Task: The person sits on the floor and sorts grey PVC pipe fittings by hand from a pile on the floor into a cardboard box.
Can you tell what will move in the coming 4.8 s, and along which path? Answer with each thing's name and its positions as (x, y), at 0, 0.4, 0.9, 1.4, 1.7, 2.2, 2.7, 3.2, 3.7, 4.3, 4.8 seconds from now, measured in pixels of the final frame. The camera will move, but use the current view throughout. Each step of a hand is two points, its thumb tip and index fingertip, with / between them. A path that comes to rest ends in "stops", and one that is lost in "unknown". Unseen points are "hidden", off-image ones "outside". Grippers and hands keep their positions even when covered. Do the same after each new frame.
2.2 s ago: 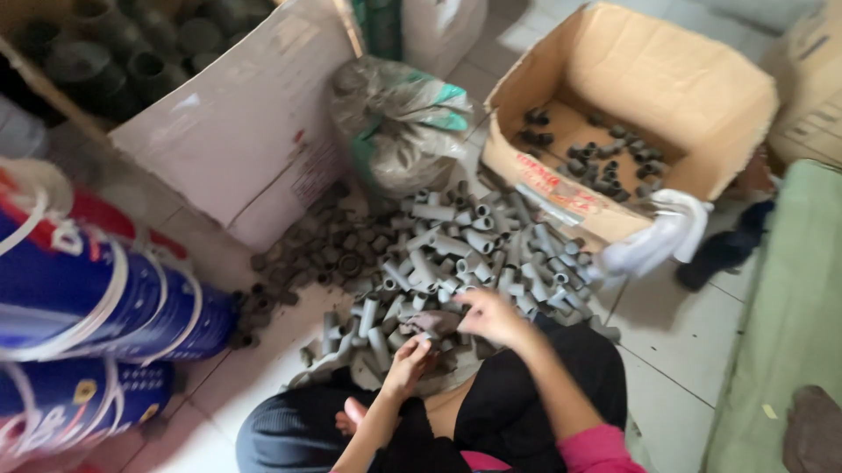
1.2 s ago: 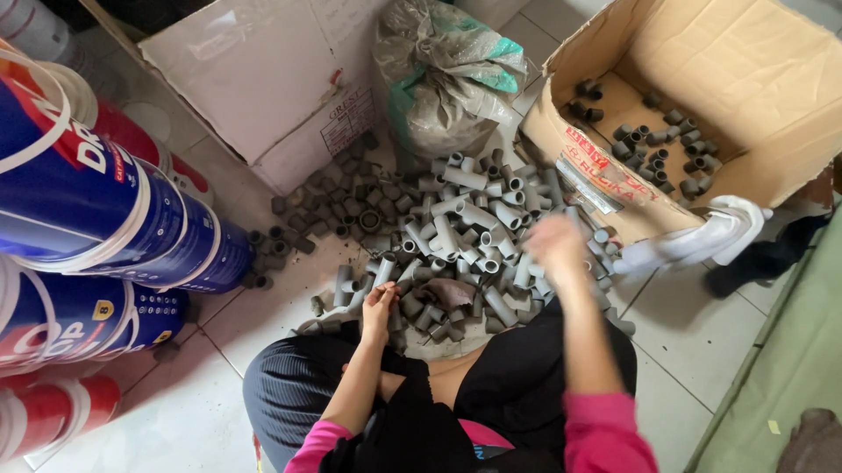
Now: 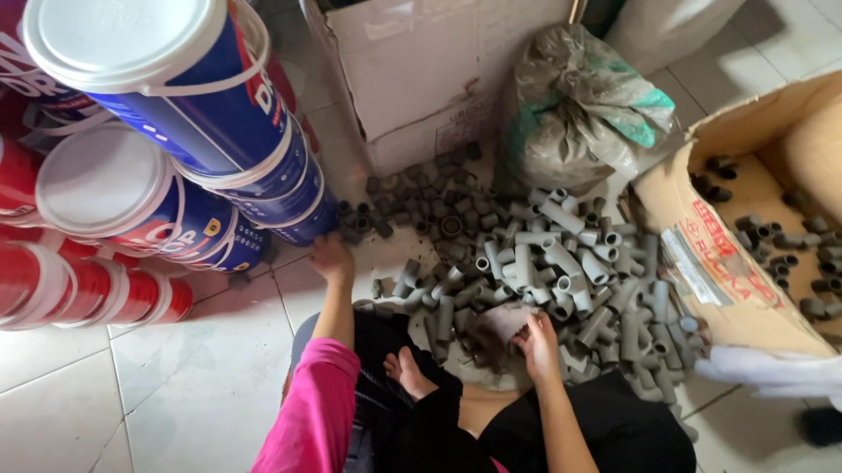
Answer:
grey-pink wiping rag: (504, 326) (502, 323) (499, 294) (494, 316) (495, 318) (499, 317) (493, 325) (501, 313) (501, 305) (491, 336) (489, 302)
small grey PVC fitting: hidden hidden (475, 295) (485, 310) (486, 310) (489, 313) (490, 315) (500, 311) (499, 314) (502, 329) (485, 303)
left hand: (343, 247)/(338, 242) (341, 254)/(339, 252) (482, 306)/(476, 302) (494, 325)/(490, 319) (495, 329)/(486, 322) (498, 332)/(489, 321) (499, 328)/(493, 319) (500, 318)/(499, 312) (502, 323)/(499, 315) (504, 331)/(506, 325) (485, 304)/(492, 300)
right hand: (528, 315)/(528, 316) (525, 317)/(527, 320) (494, 305)/(494, 302) (493, 316)/(498, 299) (490, 319)/(496, 307) (495, 321)/(502, 308) (492, 309)/(494, 302) (504, 301)/(503, 290) (500, 314)/(501, 299) (505, 312)/(503, 304) (495, 308)/(504, 283)

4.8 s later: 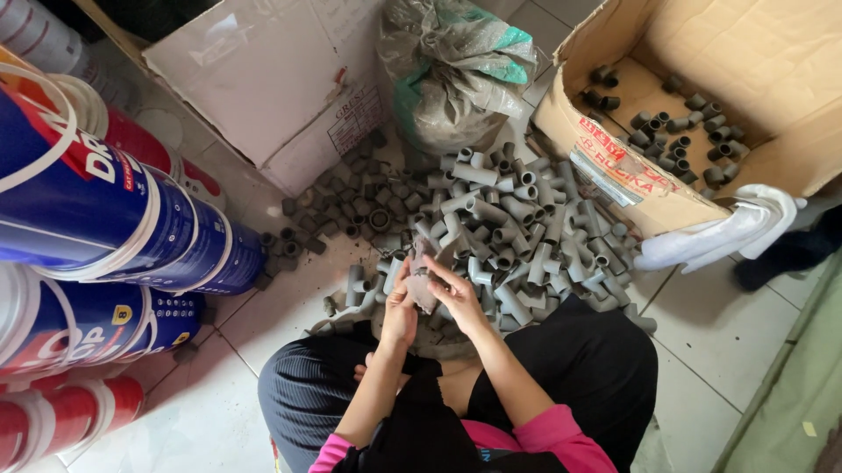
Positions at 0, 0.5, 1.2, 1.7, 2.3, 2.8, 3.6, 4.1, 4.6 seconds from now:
grey-pink wiping rag: (422, 280) (446, 284) (438, 277) (446, 281) (449, 284) (449, 276) (435, 287) (431, 291) (425, 287)
small grey PVC fitting: (417, 282) (431, 277) (428, 283) (430, 276) (435, 277) (426, 274) (418, 286) (419, 277) (415, 266)
left hand: (419, 284)/(424, 277) (426, 283)/(428, 280) (436, 289)/(426, 289) (431, 282)/(427, 282) (432, 283)/(427, 285) (423, 281)/(420, 281) (426, 299)/(416, 279) (422, 280)/(418, 259) (412, 272)/(416, 250)
right hand: (427, 284)/(427, 258) (441, 277)/(438, 255) (439, 268)/(424, 265) (441, 281)/(436, 260) (449, 283)/(438, 261) (456, 280)/(459, 254) (440, 329)/(444, 326) (438, 309)/(428, 302) (475, 287)/(445, 275)

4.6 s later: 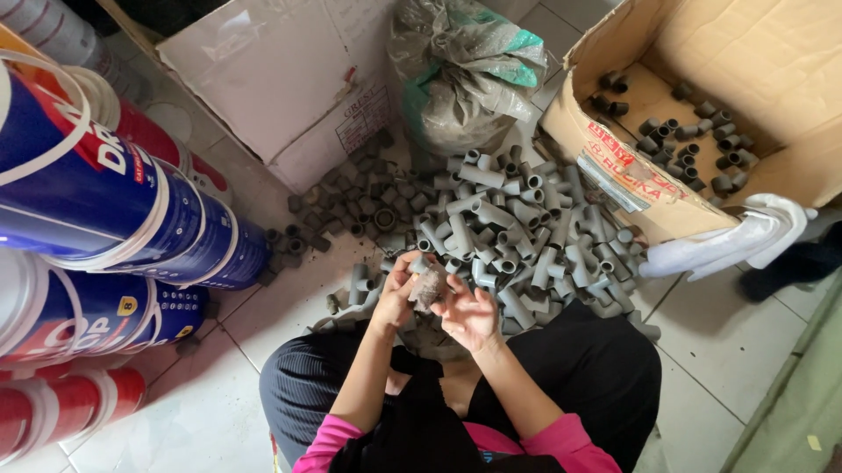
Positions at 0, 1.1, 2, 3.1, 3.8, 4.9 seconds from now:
grey-pink wiping rag: (429, 288) (442, 289) (441, 294) (456, 282) (440, 274) (430, 282)
small grey PVC fitting: (420, 267) (428, 267) (421, 273) (401, 286) (418, 284) (419, 289)
left hand: (416, 272)/(420, 251) (423, 274)/(421, 241) (417, 277)/(423, 253) (414, 311)/(413, 288) (418, 293)/(418, 272) (425, 301)/(416, 279)
right hand: (479, 290)/(449, 276) (477, 283)/(456, 269) (416, 319)/(424, 301) (445, 299)/(455, 304) (447, 293)/(450, 266) (429, 289)/(425, 284)

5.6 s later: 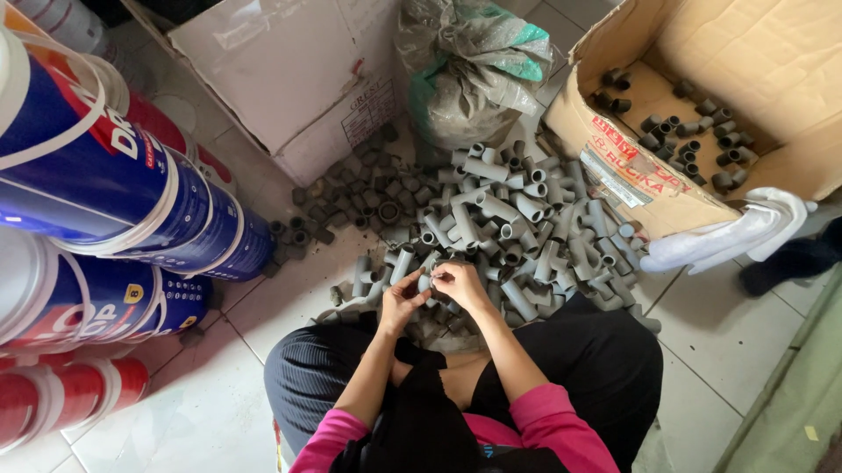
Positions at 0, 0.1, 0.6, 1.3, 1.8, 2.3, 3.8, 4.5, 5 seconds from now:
grey-pink wiping rag: (437, 271) (437, 270) (436, 270) (436, 270) (435, 269) (435, 270) (426, 286) (434, 280) (432, 281)
small grey PVC fitting: (425, 281) (425, 281) (425, 279) (425, 281) (424, 281) (424, 281) (446, 273) hidden hidden
left hand: (428, 293)/(420, 272) (430, 292)/(421, 272) (430, 288)/(421, 266) (431, 292)/(423, 269) (430, 292)/(423, 269) (431, 293)/(423, 270) (433, 298)/(424, 273) (413, 284)/(413, 275) (401, 287)/(404, 277)
right hand: (433, 281)/(431, 273) (436, 279)/(432, 272) (434, 277)/(432, 271) (432, 281)/(436, 274) (432, 281)/(435, 273) (430, 283)/(434, 274) (446, 270)/(447, 258) (524, 224)/(530, 212) (445, 275)/(450, 270)

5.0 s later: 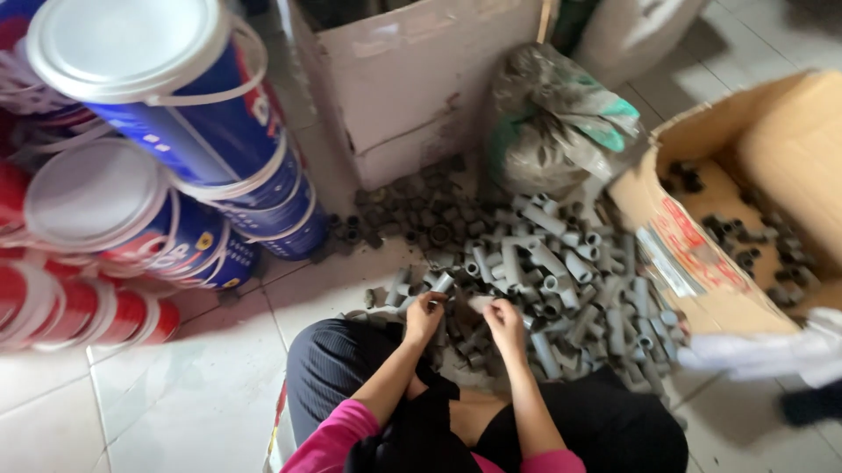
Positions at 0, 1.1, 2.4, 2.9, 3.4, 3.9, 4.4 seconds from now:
grey-pink wiping rag: (471, 309) (507, 299) (496, 308) (489, 324) (483, 327) (463, 334) (477, 328)
left hand: (440, 307)/(445, 298) (341, 249)/(348, 235) (470, 300)/(470, 303) (461, 310)/(457, 315) (471, 311)/(468, 293) (467, 310)/(461, 305) (474, 311)/(475, 290)
right hand: (485, 306)/(491, 303) (510, 302)/(514, 296) (490, 314)/(502, 297) (468, 355)/(474, 351) (492, 333)/(491, 313) (470, 352)/(472, 349) (490, 336)/(494, 334)

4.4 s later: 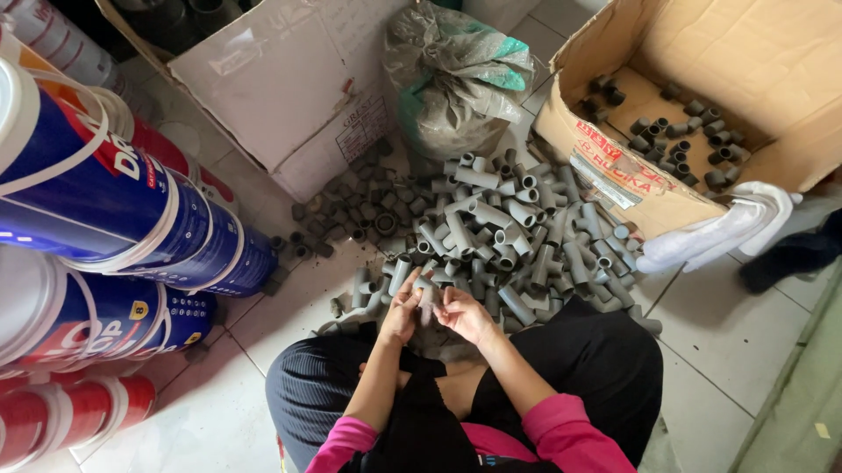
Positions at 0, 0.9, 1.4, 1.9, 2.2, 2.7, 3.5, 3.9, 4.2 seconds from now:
grey-pink wiping rag: (429, 304) (451, 279) (453, 291) (435, 298) (441, 298) (449, 296) (449, 296) (446, 297) (453, 289)
small grey PVC fitting: (422, 285) (397, 284) (409, 296) (426, 298) (431, 299) (438, 298) (439, 299) (436, 298) (440, 289)
left hand: (423, 288)/(420, 267) (408, 286)/(390, 275) (416, 308)/(410, 290) (439, 305)/(430, 289) (439, 308)/(432, 290) (449, 313)/(436, 290) (450, 304)/(434, 292) (449, 315)/(442, 305) (448, 303)/(437, 300)
right hand: (443, 307)/(446, 304) (446, 293)/(449, 287) (457, 295)/(453, 285) (432, 302)/(438, 280) (444, 295)/(441, 295) (446, 294)/(446, 285) (442, 299)/(445, 288) (441, 303)/(443, 292) (449, 300)/(446, 283)

